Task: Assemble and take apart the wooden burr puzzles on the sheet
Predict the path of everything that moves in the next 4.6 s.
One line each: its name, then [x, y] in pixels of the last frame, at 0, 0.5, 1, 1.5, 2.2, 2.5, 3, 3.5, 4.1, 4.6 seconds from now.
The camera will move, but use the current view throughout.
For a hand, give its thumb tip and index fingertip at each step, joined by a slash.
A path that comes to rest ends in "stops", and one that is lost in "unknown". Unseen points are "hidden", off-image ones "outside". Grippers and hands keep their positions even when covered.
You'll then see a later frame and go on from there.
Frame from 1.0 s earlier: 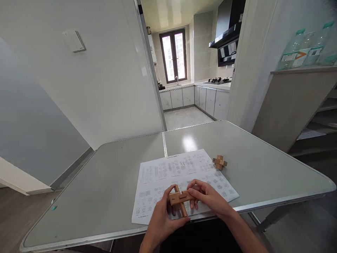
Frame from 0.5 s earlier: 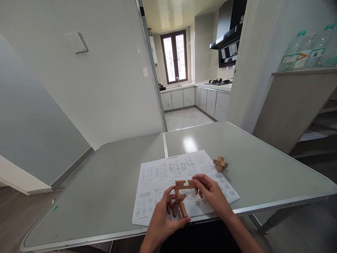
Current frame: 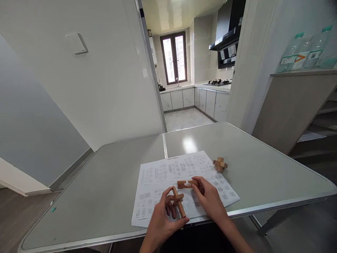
reddish notched wooden slat: [174, 198] [174, 198] [177, 202] [175, 200] [179, 197] [180, 201] [180, 205] [180, 205] [179, 205] [186, 181]
reddish slotted wooden slat: [179, 202] [178, 203] [179, 200] [180, 200] [173, 194] [174, 197] [173, 205] [172, 207] [170, 204] [169, 198]
left hand: [187, 220]/[175, 188] [187, 219]/[175, 188] [188, 219]/[176, 188] [184, 206]/[180, 195] [175, 199]/[172, 194] [173, 199]/[174, 194] [173, 204]/[177, 202] [172, 203]/[175, 204] [170, 200]/[174, 201] [169, 194]/[172, 193]
right hand: [193, 184]/[192, 181] [193, 186]/[190, 182] [182, 210]/[180, 209] [184, 202]/[184, 208] [184, 198]/[186, 205] [184, 201]/[186, 209] [184, 204]/[182, 208] [183, 205]/[181, 208] [183, 205]/[185, 213] [192, 186]/[191, 192]

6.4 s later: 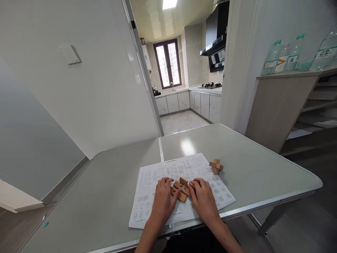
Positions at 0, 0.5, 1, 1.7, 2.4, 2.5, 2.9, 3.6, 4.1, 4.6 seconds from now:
reddish notched wooden slat: [185, 183] [187, 184] [176, 175] [149, 172] [148, 173] stops
reddish notched wooden slat: [181, 188] [185, 188] [174, 179] [146, 177] [144, 179] [145, 179] [139, 180] stops
reddish slotted wooden slat: [179, 195] [184, 195] [172, 184] hidden hidden hidden [136, 186] stops
light wooden burr puzzle: [216, 167] [216, 167] [216, 167] [216, 167] [215, 166] [215, 166] [189, 165] [171, 167] stops
left hand: [178, 190]/[176, 182] [190, 195]/[191, 182] [178, 179]/[174, 172] [152, 174]/[147, 171] [152, 175]/[147, 173] [152, 176]/[147, 173] [158, 173]/[154, 166] [175, 167]/[175, 163] [175, 167]/[177, 166] [175, 167]/[177, 165]
right hand: [191, 186]/[188, 186] [194, 186]/[189, 182] [193, 186]/[191, 178] [193, 188]/[191, 179] [218, 169]/[219, 167] [217, 168]/[219, 168] [192, 163]/[194, 166] [176, 167]/[178, 169] stops

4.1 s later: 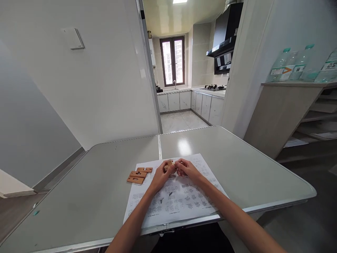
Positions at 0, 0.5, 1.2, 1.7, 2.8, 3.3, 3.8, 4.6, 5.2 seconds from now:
left hand: [174, 165]/[175, 164] [174, 165]/[176, 164] [174, 165]/[175, 164] [174, 165]/[175, 164] [175, 167]/[174, 163] [176, 168]/[174, 162] [176, 169]/[172, 160] stops

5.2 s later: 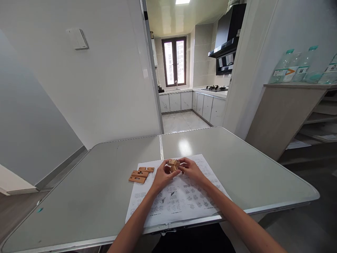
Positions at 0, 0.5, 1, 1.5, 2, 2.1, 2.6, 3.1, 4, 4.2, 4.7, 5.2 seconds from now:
light wooden burr puzzle: [173, 165] [172, 165] [173, 165] [168, 160] [165, 161] [165, 161] [167, 162] [166, 162] [171, 164] [171, 164] [171, 165] [174, 168]
left hand: [179, 171]/[175, 163] [178, 169]/[173, 162] [179, 171]/[175, 162] [170, 162]/[167, 158] [168, 159]/[167, 160] [168, 160]/[167, 160] [170, 161]/[169, 161] [170, 161]/[169, 161] [175, 165]/[171, 160] [175, 166]/[172, 160] [177, 168]/[171, 160] [175, 169]/[169, 159]
right hand: [177, 167]/[177, 164] [178, 169]/[175, 160] [179, 161]/[173, 163] [177, 164]/[176, 161] [176, 176]/[175, 165] [176, 176]/[175, 165] [176, 176]/[175, 168] [175, 175]/[174, 166] [175, 167]/[174, 165] [176, 167]/[174, 167] [183, 157]/[179, 161] [184, 159]/[185, 164]

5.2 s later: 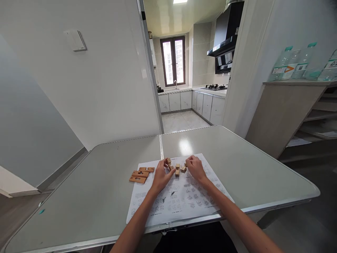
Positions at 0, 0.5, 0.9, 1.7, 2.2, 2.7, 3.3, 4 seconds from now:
light wooden burr puzzle: [174, 167] [177, 170] [179, 171] [176, 175] [172, 181] [135, 192] stops
left hand: [175, 169]/[169, 159] [176, 173]/[173, 164] [178, 179]/[177, 163] [183, 182]/[181, 167] [178, 188]/[174, 170] [142, 191]/[133, 182] [139, 189]/[131, 183] [143, 198]/[139, 208]
right hand: [184, 159]/[185, 163] [183, 164]/[186, 172] [182, 162]/[185, 170] [179, 166]/[181, 171] stops

